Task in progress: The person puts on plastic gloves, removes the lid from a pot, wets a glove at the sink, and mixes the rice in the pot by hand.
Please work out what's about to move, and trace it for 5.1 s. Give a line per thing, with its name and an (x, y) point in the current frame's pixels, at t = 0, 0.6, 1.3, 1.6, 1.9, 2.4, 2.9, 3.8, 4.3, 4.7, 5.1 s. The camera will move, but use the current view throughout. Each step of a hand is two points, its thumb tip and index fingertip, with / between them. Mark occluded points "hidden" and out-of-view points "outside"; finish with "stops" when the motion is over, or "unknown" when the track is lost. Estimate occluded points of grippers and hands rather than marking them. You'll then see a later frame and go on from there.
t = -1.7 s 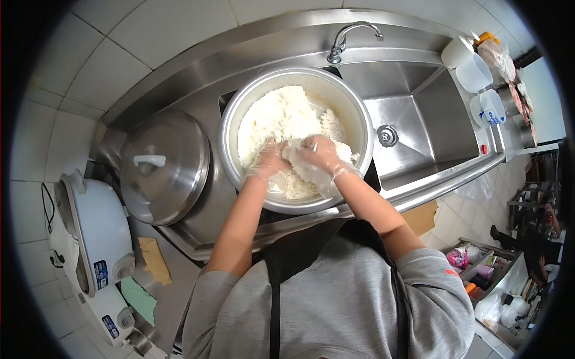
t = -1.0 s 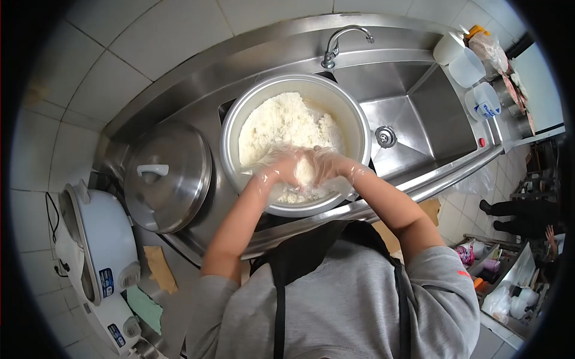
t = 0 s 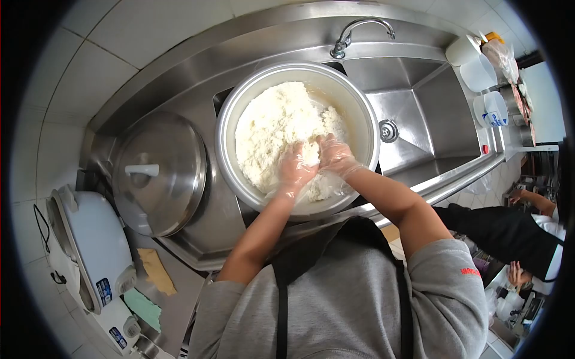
left hand: (317, 163)/(298, 142) (278, 145)/(282, 141) (284, 140)/(294, 135) (283, 144)/(288, 141) (282, 157)/(272, 146) (286, 126)/(271, 102) (300, 110)/(292, 111) (284, 128)/(280, 136) (282, 156)/(272, 138) (313, 164)/(282, 124) (331, 164)/(295, 118)
right hand: (321, 160)/(321, 139) (310, 162)/(313, 140) (291, 165)/(286, 141) (289, 150)/(292, 130) (294, 151)/(301, 128) (279, 186)/(281, 153) (289, 142)/(296, 116) (295, 163)/(297, 156) (318, 124)/(319, 107) (327, 131)/(327, 119) (307, 125)/(306, 114)

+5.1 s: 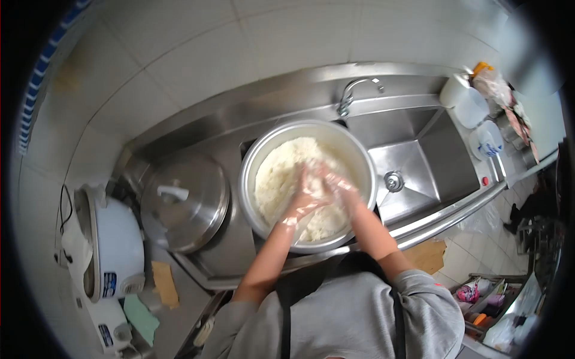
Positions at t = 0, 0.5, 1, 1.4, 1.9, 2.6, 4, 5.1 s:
left hand: (330, 201)/(302, 163) (293, 189)/(293, 180) (298, 195)/(297, 185) (302, 224)/(296, 194) (292, 206)/(288, 193) (305, 204)/(290, 177) (318, 222)/(293, 200) (295, 171)/(302, 172)
right hand: (314, 171)/(315, 164) (289, 207)/(292, 184) (297, 190)/(305, 174) (306, 223)/(305, 204) (297, 203)/(291, 188) (286, 190)/(293, 187) (326, 195)/(327, 196) (304, 172)/(310, 154)

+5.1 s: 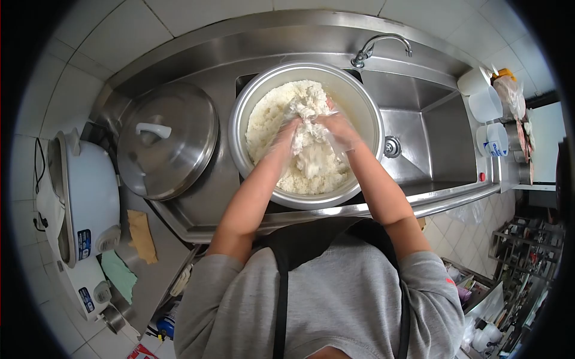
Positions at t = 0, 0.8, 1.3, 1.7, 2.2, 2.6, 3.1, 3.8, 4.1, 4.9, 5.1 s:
cooked white rice: (301, 136) (300, 135) (298, 135) (296, 133) (291, 136) (296, 136) (288, 141) (292, 141) (293, 141) stops
left hand: (299, 115)/(307, 118) (300, 161)/(291, 149) (314, 169)/(300, 162) (310, 169)/(296, 150) (315, 154)/(293, 133) (298, 133)/(293, 129) (276, 129)/(287, 127) (313, 150)/(298, 125) (305, 129)/(303, 124) (309, 171)/(296, 142) (314, 153)/(294, 132)
right hand: (312, 117)/(320, 100) (341, 123)/(340, 125) (331, 121)/(328, 125) (324, 112)/(314, 117) (321, 110)/(305, 111) (317, 120)/(313, 122) (299, 151)/(297, 125) (296, 159)/(297, 135) (307, 143)/(306, 126) (303, 175)/(301, 138) (298, 159)/(300, 136)

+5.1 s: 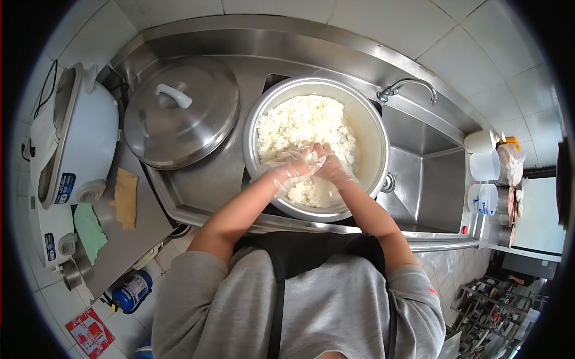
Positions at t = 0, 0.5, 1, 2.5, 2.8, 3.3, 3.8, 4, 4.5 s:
cooked white rice: (306, 146) (307, 147) (307, 149) (308, 149) (308, 148) (318, 152) (310, 156) (308, 152) (313, 144)
left hand: (323, 167)/(309, 142) (312, 157)/(304, 143) (310, 153)/(300, 148) (302, 153)/(286, 146) (315, 148)/(313, 149) (340, 137)/(339, 139) (332, 147)/(324, 144) (322, 199)/(313, 158) (317, 200)/(305, 163)
right hand: (304, 169)/(312, 148) (306, 168)/(312, 149) (301, 179)/(307, 169) (323, 157)/(319, 155) (317, 160)/(311, 154) (347, 140)/(347, 131) (334, 158)/(351, 140) (319, 190)/(333, 170) (320, 180)/(325, 170)

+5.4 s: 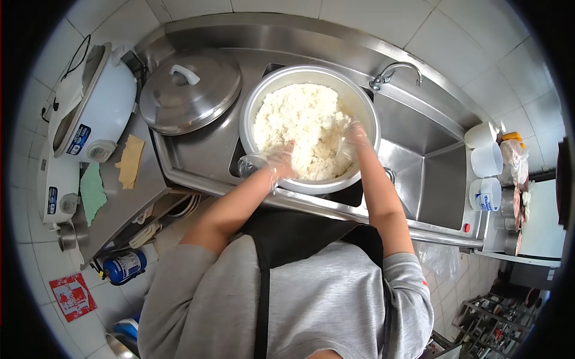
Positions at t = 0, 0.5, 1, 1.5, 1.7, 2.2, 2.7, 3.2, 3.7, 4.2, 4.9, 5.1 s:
cooked white rice: (304, 130) (302, 126) (305, 126) (302, 127) (303, 128) (306, 126) (324, 130) (335, 137) (339, 137) (327, 133) (322, 130) (320, 130)
left hand: (298, 177)/(291, 140) (292, 168)/(301, 134) (301, 163)/(303, 134) (309, 165)/(297, 126) (328, 158)/(308, 119) (331, 140)/(326, 117) (328, 136)/(333, 114) (329, 102)/(326, 100) (332, 95)/(342, 108) (318, 97)/(324, 103) (332, 119)/(333, 120) (328, 121)/(330, 122)
right hand: (339, 130)/(343, 122) (316, 163)/(331, 155) (310, 168)/(317, 161) (335, 155)/(331, 154) (342, 137)/(337, 137) (319, 136)/(317, 131) (337, 130)/(329, 126) (351, 122)/(345, 123) (336, 116)/(336, 118) (328, 129)/(350, 110) (332, 123)/(337, 113) (337, 131)/(338, 126)

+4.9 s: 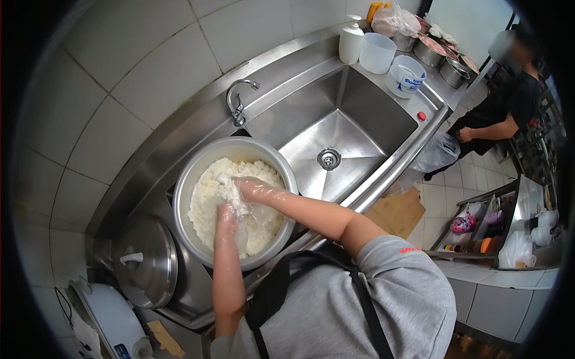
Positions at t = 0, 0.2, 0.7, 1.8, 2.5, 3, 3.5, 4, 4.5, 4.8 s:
left hand: (232, 192)/(236, 189) (233, 194)/(237, 192) (248, 217)/(235, 205) (232, 219)/(241, 214) (236, 212)/(223, 208) (246, 230)/(228, 214) stops
right hand: (234, 196)/(230, 185) (244, 196)/(242, 190) (249, 186)/(255, 185) (241, 214)/(240, 207) (241, 206)/(234, 192) (250, 199)/(240, 184) (365, 54)/(375, 40) (405, 19)/(416, 12) (311, 82)/(311, 77) (253, 197)/(248, 197)

